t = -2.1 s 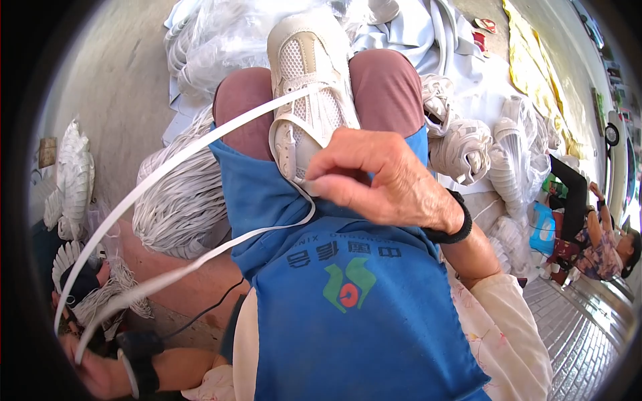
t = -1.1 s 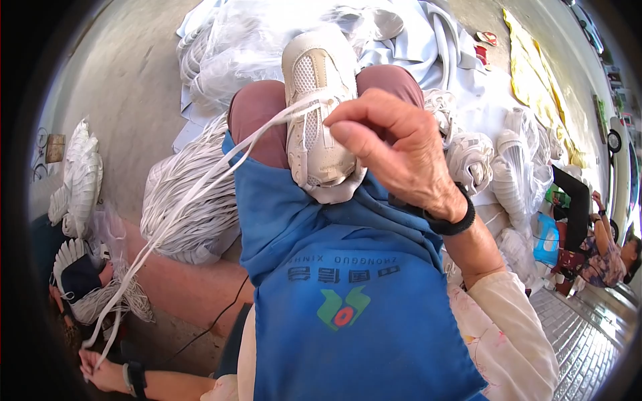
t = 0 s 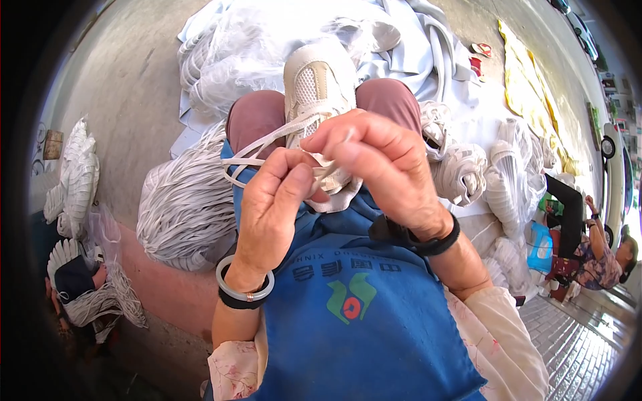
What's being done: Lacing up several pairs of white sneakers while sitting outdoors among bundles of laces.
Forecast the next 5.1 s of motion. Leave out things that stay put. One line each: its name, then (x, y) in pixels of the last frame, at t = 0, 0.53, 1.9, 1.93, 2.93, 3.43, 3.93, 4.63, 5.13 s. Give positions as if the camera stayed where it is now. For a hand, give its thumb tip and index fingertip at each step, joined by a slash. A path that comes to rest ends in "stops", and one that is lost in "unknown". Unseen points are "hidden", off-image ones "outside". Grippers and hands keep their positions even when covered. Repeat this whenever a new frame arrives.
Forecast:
white mesh sneaker: (319, 112) (319, 112) (323, 124) stops
flat white shoelace: (296, 126) (348, 115) (319, 117) (319, 117) (322, 111) stops
left hand: (299, 167)/(318, 168) (69, 239)/(61, 224) (289, 111)/(281, 129) (291, 110)/(282, 128) (268, 132)/(274, 125) (281, 123)/(278, 126) (289, 107)/(285, 107) (294, 104)/(287, 107) (294, 106)/(290, 111)
right hand: (340, 146)/(321, 151) (632, 179)/(634, 170) (356, 114)/(356, 118) (355, 114)/(355, 116) (371, 108)/(367, 107) (359, 105)/(361, 107) (360, 99)/(362, 107) (355, 99)/(360, 106) (352, 100)/(347, 105)

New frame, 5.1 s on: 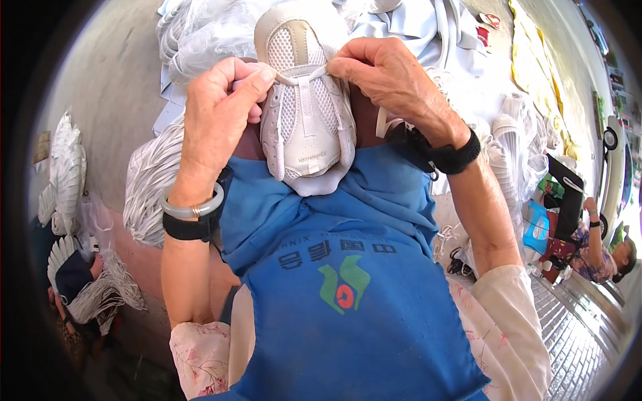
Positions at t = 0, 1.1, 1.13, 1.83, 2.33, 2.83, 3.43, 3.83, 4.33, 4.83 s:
white mesh sneaker: (304, 97) (304, 87) (304, 85) (307, 83) (307, 94) (316, 86) (310, 94) (305, 92) (301, 91) (295, 93)
flat white shoelace: (302, 78) (305, 72) (305, 73) (306, 70) (300, 80) (315, 81) (285, 79) (301, 79) (287, 82) (283, 87)
left hand: (270, 74)/(266, 80) (308, 100)/(285, 70) (307, 103)/(285, 74) (309, 86)/(279, 68) (301, 95)/(286, 94) (316, 99)/(307, 93) (289, 106)/(283, 94) (271, 120)/(260, 79) (267, 105)/(262, 67) (255, 105)/(272, 78)
right hand: (342, 64)/(337, 69) (336, 99)/(340, 83) (335, 101)/(338, 85) (340, 97)/(337, 79) (344, 112)/(327, 91) (346, 110)/(333, 87) (316, 103)/(305, 90) (293, 176)/(293, 166) (292, 103)/(311, 93) (292, 103)/(307, 95)

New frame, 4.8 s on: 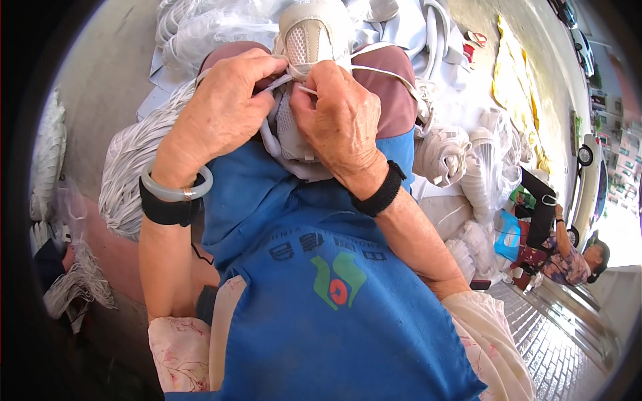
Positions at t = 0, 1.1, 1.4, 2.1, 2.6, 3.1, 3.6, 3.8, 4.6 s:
white mesh sneaker: (306, 82) (308, 78) (311, 82) (317, 80) (313, 77) (326, 84) (326, 84) (322, 80) (321, 84)
flat white shoelace: (296, 74) (291, 74) (309, 71) (314, 71) (354, 86) (344, 134) (357, 171) (335, 166) (338, 169)
left hand: (266, 88)/(286, 65) (279, 85)/(288, 65) (297, 118)/(289, 75) (318, 159)/(303, 86) (341, 75)/(374, 112) (415, 266)/(404, 273) (324, 198)/(335, 189) (293, 82)/(291, 80) (285, 70)/(290, 75)
right hand: (300, 92)/(317, 86) (305, 92)/(317, 88) (334, 120)/(348, 126) (359, 73)/(356, 93) (611, 330)/(595, 336) (453, 139)/(416, 166) (355, 185)/(351, 209) (327, 187)/(325, 210) (334, 190)/(332, 218)

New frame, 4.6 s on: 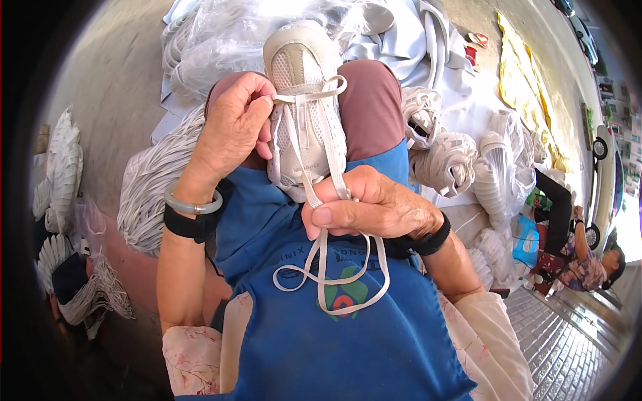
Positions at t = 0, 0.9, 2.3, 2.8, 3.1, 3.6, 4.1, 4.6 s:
flat white shoelace: (323, 190) (280, 181) (222, 155) (229, 193) (225, 213) (331, 211) (277, 113) (302, 106)
left hand: (271, 98)/(277, 102) (296, 131)/(314, 151) (171, 152)/(192, 151) (209, 185)/(220, 180) (190, 192)/(195, 208) (369, 271)/(336, 298) (138, 212)/(165, 247) (75, 293)/(76, 290)
right hand: (313, 212)/(316, 238) (282, 290)/(287, 280) (523, 160)/(511, 156) (555, 155)/(548, 144) (544, 141)/(528, 134) (324, 160)/(307, 161) (357, 125)/(348, 137) (440, 94)/(435, 99)

